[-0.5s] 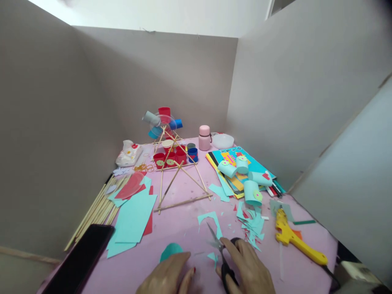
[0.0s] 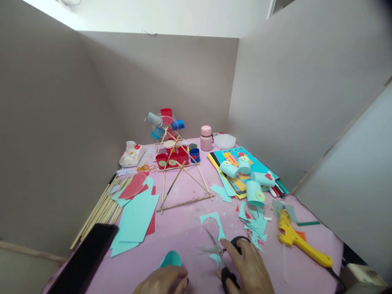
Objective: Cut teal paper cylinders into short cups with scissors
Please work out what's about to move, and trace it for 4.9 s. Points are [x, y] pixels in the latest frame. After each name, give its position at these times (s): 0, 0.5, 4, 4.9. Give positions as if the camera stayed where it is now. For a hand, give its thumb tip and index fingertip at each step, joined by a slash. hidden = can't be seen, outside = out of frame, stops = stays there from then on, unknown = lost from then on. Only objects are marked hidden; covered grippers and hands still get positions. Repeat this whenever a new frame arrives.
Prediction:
teal paper cup with red heart: hidden [146, 283] [214, 278] [197, 292]
black-handled scissors: [222, 256] [220, 263] [224, 255] [232, 271]
right hand: [231, 269]/[222, 243] [227, 273]/[216, 249] [225, 259]/[205, 261] outside/[221, 269]

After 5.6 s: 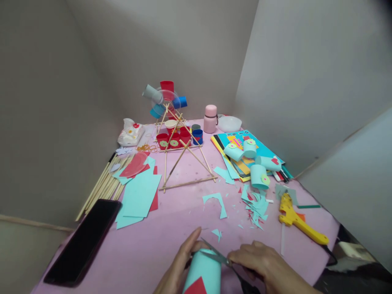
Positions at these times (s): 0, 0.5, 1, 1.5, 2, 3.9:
black-handled scissors: [232, 265] [234, 267] [234, 267] [234, 264] [233, 264] [236, 249]
left hand: [200, 254]/[205, 241] [196, 253]/[202, 235] [190, 246]/[199, 236] [199, 265]/[204, 240] [202, 277]/[209, 243] unknown
right hand: [245, 292]/[227, 272] outside/[234, 281] outside outside/[226, 273] [239, 293]/[233, 278] [232, 287]/[219, 242]

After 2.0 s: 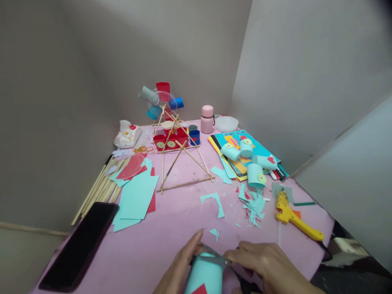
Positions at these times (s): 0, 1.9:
black-handled scissors: [230, 264] [233, 248]
right hand: [237, 293]/[230, 277] [228, 286]/[216, 242]

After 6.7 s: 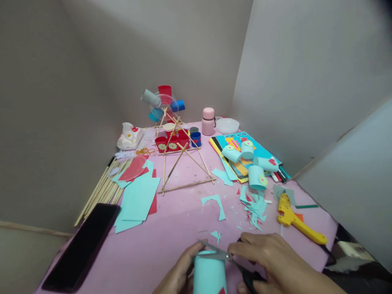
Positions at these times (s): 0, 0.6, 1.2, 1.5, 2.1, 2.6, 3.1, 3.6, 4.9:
teal paper cup with red heart: [209, 274] [207, 273] [209, 274] [209, 273] [210, 274] [207, 270] [194, 261] [195, 261] [196, 257]
black-handled scissors: [232, 260] [236, 251] [232, 260] [234, 260] [231, 259] [236, 243] [228, 243] [227, 243] [236, 236]
left hand: [200, 264]/[210, 253] [194, 252]/[205, 254] [206, 232]/[204, 259] [203, 229]/[204, 260] [203, 230]/[202, 257] [196, 230]/[204, 252] [193, 254]/[189, 234] [189, 251]/[193, 235] [192, 246]/[200, 239]
right hand: [253, 286]/[225, 264] [241, 275]/[231, 258] [248, 286]/[226, 263] [242, 293]/[232, 269] [245, 286]/[226, 261] [233, 270]/[224, 248] [236, 257]/[221, 236] [238, 255]/[222, 232] [235, 249]/[231, 226]

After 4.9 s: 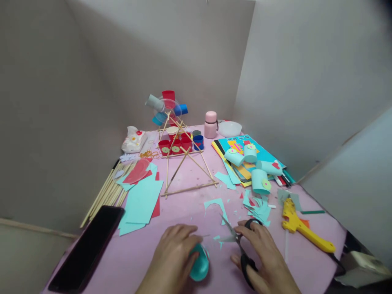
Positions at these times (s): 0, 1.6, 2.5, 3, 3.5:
teal paper cup with red heart: [198, 262] [210, 260] [212, 264] [212, 271] [213, 278]
black-handled scissors: [239, 242] [232, 242] [228, 244] [237, 249] [237, 270]
right hand: [239, 254]/[235, 231] [233, 271]/[219, 238] [228, 262]/[214, 244] [235, 275]/[228, 250] outside/[230, 270]

